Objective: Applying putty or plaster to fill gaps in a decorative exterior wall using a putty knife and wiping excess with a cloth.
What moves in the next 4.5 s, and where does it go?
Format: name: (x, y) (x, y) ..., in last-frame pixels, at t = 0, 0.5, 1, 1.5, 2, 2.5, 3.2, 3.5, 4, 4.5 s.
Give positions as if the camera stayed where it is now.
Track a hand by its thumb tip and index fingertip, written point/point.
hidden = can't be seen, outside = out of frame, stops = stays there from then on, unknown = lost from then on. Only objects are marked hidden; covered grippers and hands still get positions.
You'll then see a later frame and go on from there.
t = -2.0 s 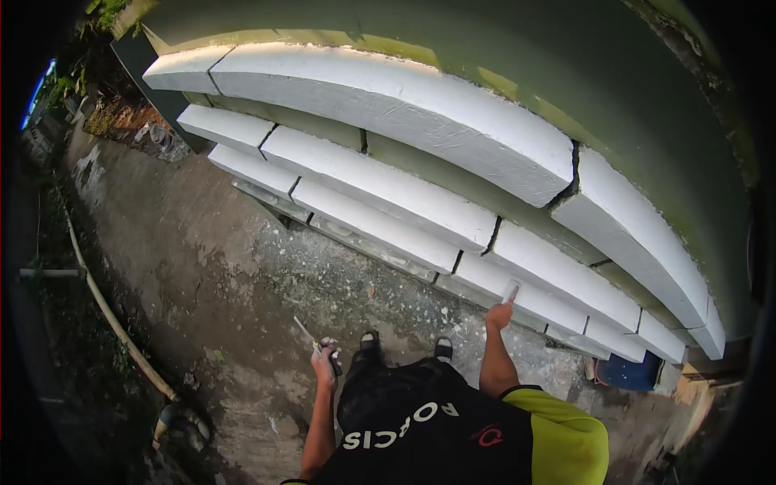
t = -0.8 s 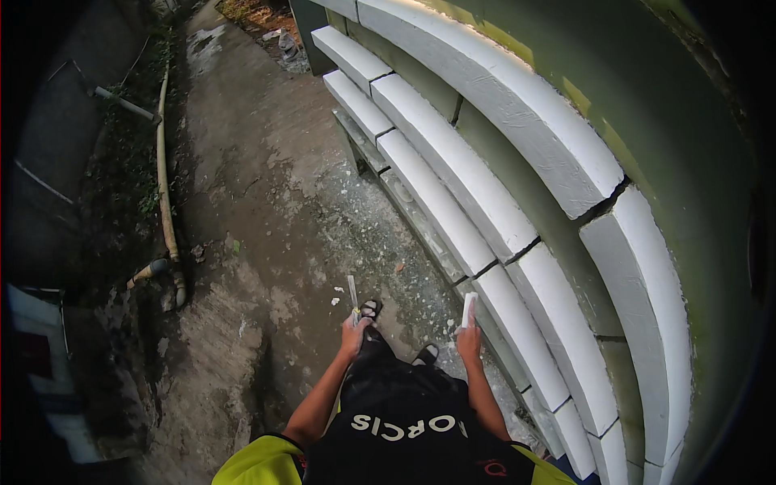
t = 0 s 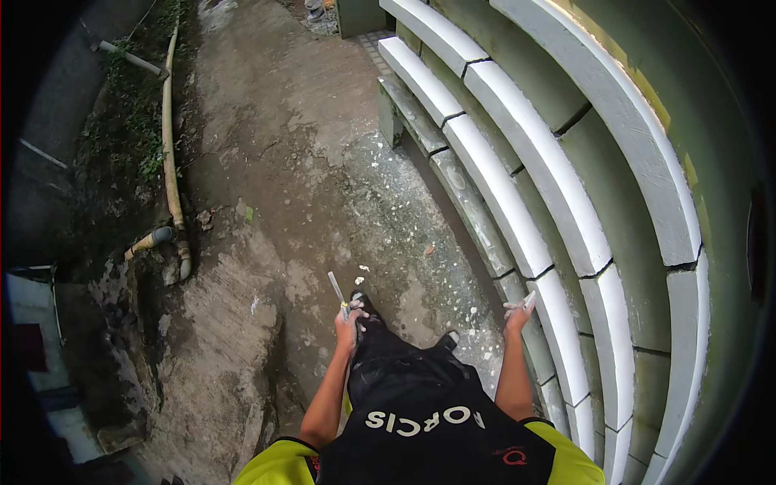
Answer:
putty knife: (343, 303) (320, 256) (297, 217) (299, 178) (308, 154) (293, 172) (287, 177) (289, 169) (342, 127) (389, 99)
rolled white cloth: (529, 303) (517, 256) (501, 208) (453, 151) (483, 187) (447, 132) (395, 129) (438, 124) (345, 117) (382, 84)
left hand: (359, 309)/(360, 302) (331, 266)/(334, 260) (310, 222)/(310, 218) (312, 183)/(312, 180) (318, 162)/(320, 159) (306, 177)/(307, 173) (299, 179)/(299, 178) (304, 169)/(305, 168) (343, 109)/(351, 112) (383, 92)/(391, 96)
right hand: (524, 300)/(532, 296) (481, 347)/(480, 347) (484, 208)/(507, 206) (447, 169)/(460, 146) (464, 194)/(488, 186) (436, 143)/(453, 130) (402, 144)/(403, 131) (432, 137)/(440, 125) (346, 136)/(349, 117) (366, 118)/(394, 112)

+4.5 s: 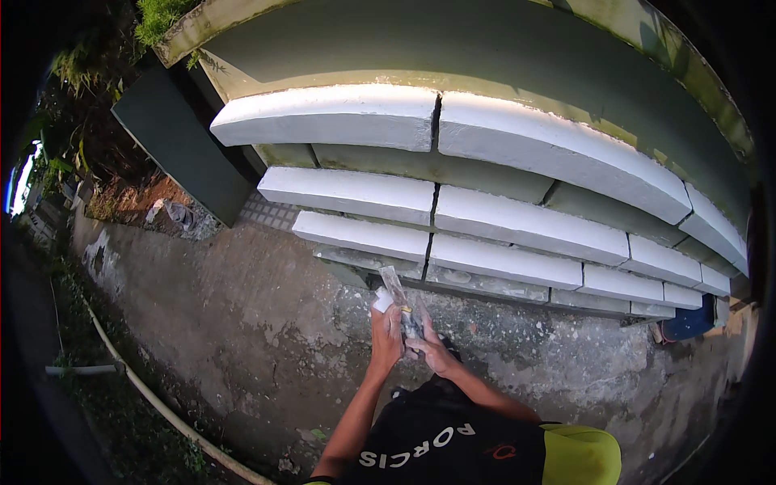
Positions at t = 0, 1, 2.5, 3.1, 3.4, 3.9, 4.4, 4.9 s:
putty knife: (404, 308) (435, 252) (438, 250) (438, 246) (437, 248) (438, 246) (443, 248) (443, 242)
rolled white cloth: (383, 301) (394, 217) (395, 221) (395, 220) (393, 221) (395, 219) stops
left hand: (398, 311)/(398, 302) (382, 222)/(407, 197) stops
right hand: (411, 344)/(413, 310) (431, 264)/(437, 247) (435, 259)/(443, 241) (433, 253)/(441, 237) (433, 255)/(442, 240) (433, 266)/(444, 244) (438, 272)/(447, 250) (437, 272)/(446, 243)

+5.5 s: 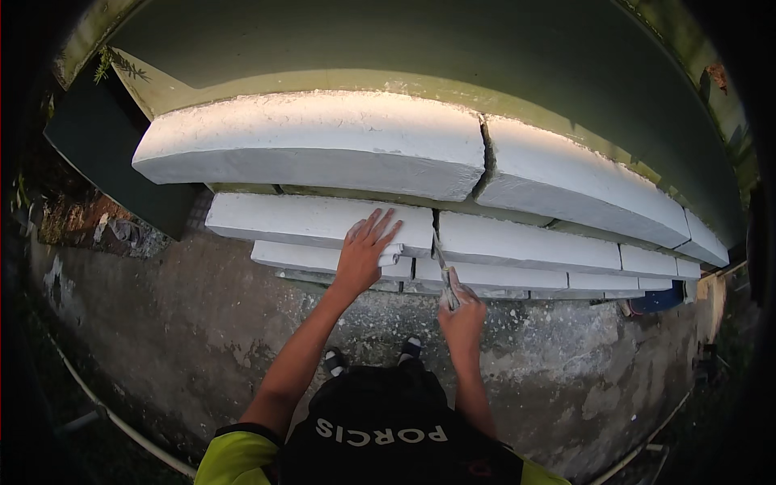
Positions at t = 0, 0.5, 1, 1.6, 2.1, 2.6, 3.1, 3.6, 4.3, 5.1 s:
putty knife: (445, 270) (441, 258) (443, 272) (447, 266) (430, 274) (427, 280) (426, 255) (421, 302) (447, 290) (456, 264)
right hand: (445, 299)/(452, 273) (440, 281)/(447, 256) (441, 298)/(448, 270) (448, 297)/(455, 266) (421, 294)/(438, 262) (408, 311)/(440, 283) (413, 272)/(437, 251) (418, 317)/(429, 302) (448, 306)/(460, 297) (461, 255)/(466, 257)

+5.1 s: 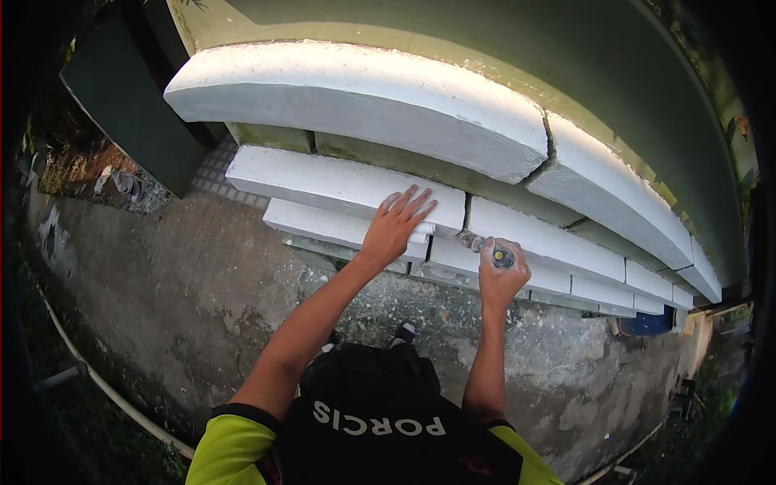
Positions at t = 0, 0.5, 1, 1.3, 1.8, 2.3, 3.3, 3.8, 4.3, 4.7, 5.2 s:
putty knife: (485, 249) (476, 251) (522, 299) (528, 322) (556, 301) (604, 354) (643, 290) (638, 288) (646, 291) (646, 286) (635, 289)
rolled white cloth: (422, 232) (422, 233) (422, 250) (456, 282) (438, 272) (437, 352) (510, 339) (594, 252) (581, 253) stops
left hand: (401, 224)/(433, 200) (402, 227)/(436, 203) (406, 257)/(436, 223) (450, 288)/(456, 242) (434, 290)/(440, 254) (439, 365)/(447, 341) (518, 337)/(516, 326) (588, 258)/(593, 245) (579, 257)/(581, 241) stops
right hand: (492, 241)/(496, 244) (487, 246)/(490, 249) (538, 323)/(538, 321) (541, 344)/(538, 341) (568, 320)/(566, 317) (606, 342)/(597, 349) (662, 280)/(654, 285) (649, 280)/(644, 285) (659, 294)/(652, 298) (657, 288)/(652, 291) (644, 286)/(640, 291)

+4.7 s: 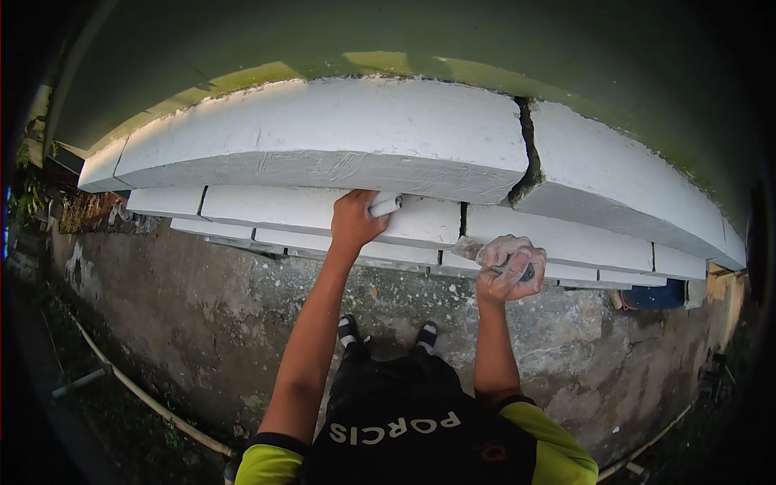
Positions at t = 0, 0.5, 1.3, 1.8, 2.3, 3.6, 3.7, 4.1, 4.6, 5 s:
putty knife: (483, 253) (474, 259) (483, 272) (498, 265) (476, 263) (488, 284) (470, 267) (473, 268) (479, 269) (456, 304)
rolled white cloth: (386, 205) (388, 207) (376, 214) (375, 208) (377, 207) (382, 197) (382, 196) (400, 198) (396, 195) (387, 196)
right hand: (520, 256)/(513, 263) (498, 252)/(496, 263) (506, 282)/(502, 282) (519, 272)/(517, 274) (490, 261)/(491, 263) (512, 286)/(508, 283) (497, 266)/(492, 268) (504, 251)/(495, 262) (509, 259)/(499, 267) (448, 291)/(453, 306)

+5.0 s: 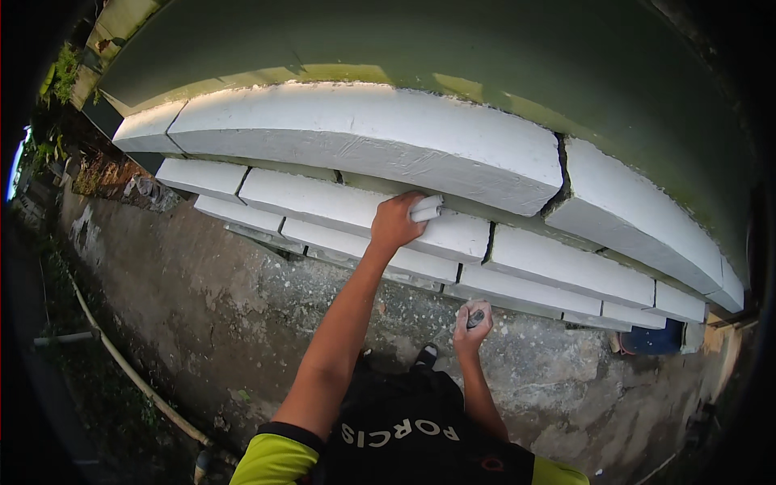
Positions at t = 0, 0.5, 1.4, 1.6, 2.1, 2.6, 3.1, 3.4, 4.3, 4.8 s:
putty knife: (474, 316) (502, 276) (500, 360) (513, 380) (512, 374) (490, 376) (403, 410) (374, 375) (142, 120) (123, 131)
rolled white cloth: (426, 209) (423, 206) (419, 255) (472, 303) (447, 314) (402, 413) (386, 476) (357, 452) (229, 364) (190, 325)
left hand: (422, 219)/(422, 198) (425, 215)/(422, 198) (429, 242)/(432, 235) (478, 301)/(481, 288) (458, 312)/(458, 299) (405, 403)/(410, 406) (379, 467)/(384, 465) (349, 443)/(351, 441) (226, 354)/(231, 354) (191, 317)/(197, 320)
right hand: (468, 303)/(470, 318) (519, 261)/(516, 283) (489, 355)/(501, 355) (506, 374)/(517, 378) (530, 373)/(525, 380) (503, 379)/(494, 376) (417, 415)/(408, 411) (381, 379)/(379, 370) (145, 119)/(149, 109) (126, 135)/(127, 127)

